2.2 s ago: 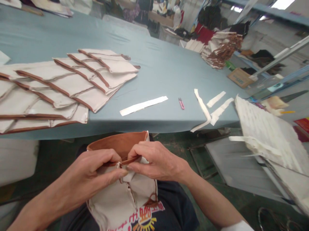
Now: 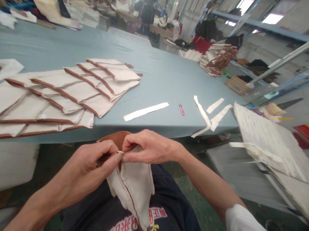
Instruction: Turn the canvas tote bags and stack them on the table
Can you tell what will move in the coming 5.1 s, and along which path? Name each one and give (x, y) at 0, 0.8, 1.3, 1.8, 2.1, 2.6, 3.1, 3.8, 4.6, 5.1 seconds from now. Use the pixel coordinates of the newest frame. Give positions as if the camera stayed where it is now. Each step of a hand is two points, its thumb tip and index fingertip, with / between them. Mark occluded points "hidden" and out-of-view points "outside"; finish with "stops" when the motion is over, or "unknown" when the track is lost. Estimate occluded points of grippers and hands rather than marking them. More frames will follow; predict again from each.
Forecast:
cream canvas tote bag with brown trim: (130, 180) (125, 184) (127, 185) (135, 182) (137, 181) (131, 184) (125, 162) (139, 175) (142, 176) (140, 173)
left hand: (120, 154)/(112, 169) (117, 157)/(110, 178) (115, 160)/(115, 170) unknown
right hand: (120, 162)/(127, 157) (116, 172)/(127, 168) (121, 166)/(128, 165) (122, 176)/(133, 165) (121, 161)/(137, 162) (129, 162)/(136, 170) (153, 166)/(154, 176) (153, 157)/(159, 156) (156, 149)/(161, 151) (153, 146)/(159, 148)

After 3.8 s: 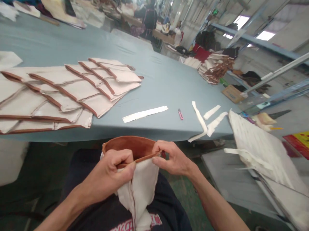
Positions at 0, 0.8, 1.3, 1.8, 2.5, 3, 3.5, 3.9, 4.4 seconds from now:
cream canvas tote bag with brown trim: (136, 178) (139, 180) (137, 177) (140, 175) (131, 177) (130, 182) (127, 178) (123, 162) (117, 159)
left hand: (133, 161)/(122, 175) (133, 155)/(122, 167) (150, 144)/(128, 160) (154, 137)/(142, 152) (129, 164)/(127, 172) (129, 170)/(117, 174) (127, 156)/(109, 171) (126, 144)/(123, 154) (116, 149)/(118, 160)
right hand: (151, 160)/(157, 160) (154, 152)/(158, 154) (151, 149)/(157, 152) (144, 155)/(152, 153) (122, 177)/(131, 161) (120, 172)/(129, 159) (119, 158)/(122, 151) (118, 148)/(129, 150) (119, 163)/(122, 161)

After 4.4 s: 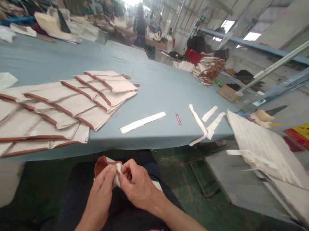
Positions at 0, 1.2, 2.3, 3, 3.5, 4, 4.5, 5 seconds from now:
cream canvas tote bag with brown trim: (116, 175) (126, 167) (132, 162) (125, 165) (116, 170) (119, 168) (117, 167) (121, 166)
white fabric strip: (143, 122) (143, 122) (145, 121) (136, 125) (135, 125) (136, 125) (158, 114) (188, 96)
left hand: (115, 164)/(117, 175) (125, 136)/(125, 140) (129, 133)/(125, 140) (111, 138)/(111, 141) (124, 139)/(123, 131) (124, 142)/(123, 131) (122, 142)/(122, 131) (122, 141)/(120, 130)
right hand: (118, 179)/(122, 177) (130, 132)/(130, 137) (131, 130)/(131, 136) (134, 127)/(133, 132) (144, 117)/(141, 120) (131, 124)/(135, 128) (167, 106)/(169, 107) (184, 88)/(184, 92)

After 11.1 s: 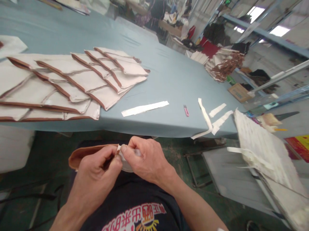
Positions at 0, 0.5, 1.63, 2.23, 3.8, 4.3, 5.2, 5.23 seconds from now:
cream canvas tote bag with brown trim: (104, 158) (133, 172) (125, 173) (130, 175) (134, 182) (133, 191) (146, 182) (143, 182)
white fabric strip: (127, 154) (131, 155) (147, 194) (137, 198) (143, 199) (136, 212) (131, 194) (129, 194)
left hand: (119, 153)/(123, 165) (125, 154)/(124, 166) (120, 167)/(121, 178) (116, 164)/(126, 166) unknown
right hand: (119, 148)/(131, 157) (125, 137)/(137, 157) (119, 177)/(119, 160) (120, 174)/(134, 166) (122, 175)/(137, 169) (120, 187)/(136, 176) (130, 160)/(134, 163) (130, 160)/(134, 162)

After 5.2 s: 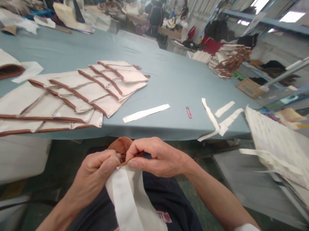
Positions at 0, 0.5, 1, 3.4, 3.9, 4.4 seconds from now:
cream canvas tote bag with brown trim: (134, 189) (130, 190) (118, 190) outside outside hidden
white fabric strip: (125, 201) (128, 209) (129, 200) outside outside outside
left hand: (117, 154)/(106, 176) (118, 169)/(100, 186) (110, 162)/(98, 184) outside outside outside
right hand: (125, 167)/(130, 169) (121, 167)/(123, 171) (100, 179)/(119, 165) unknown

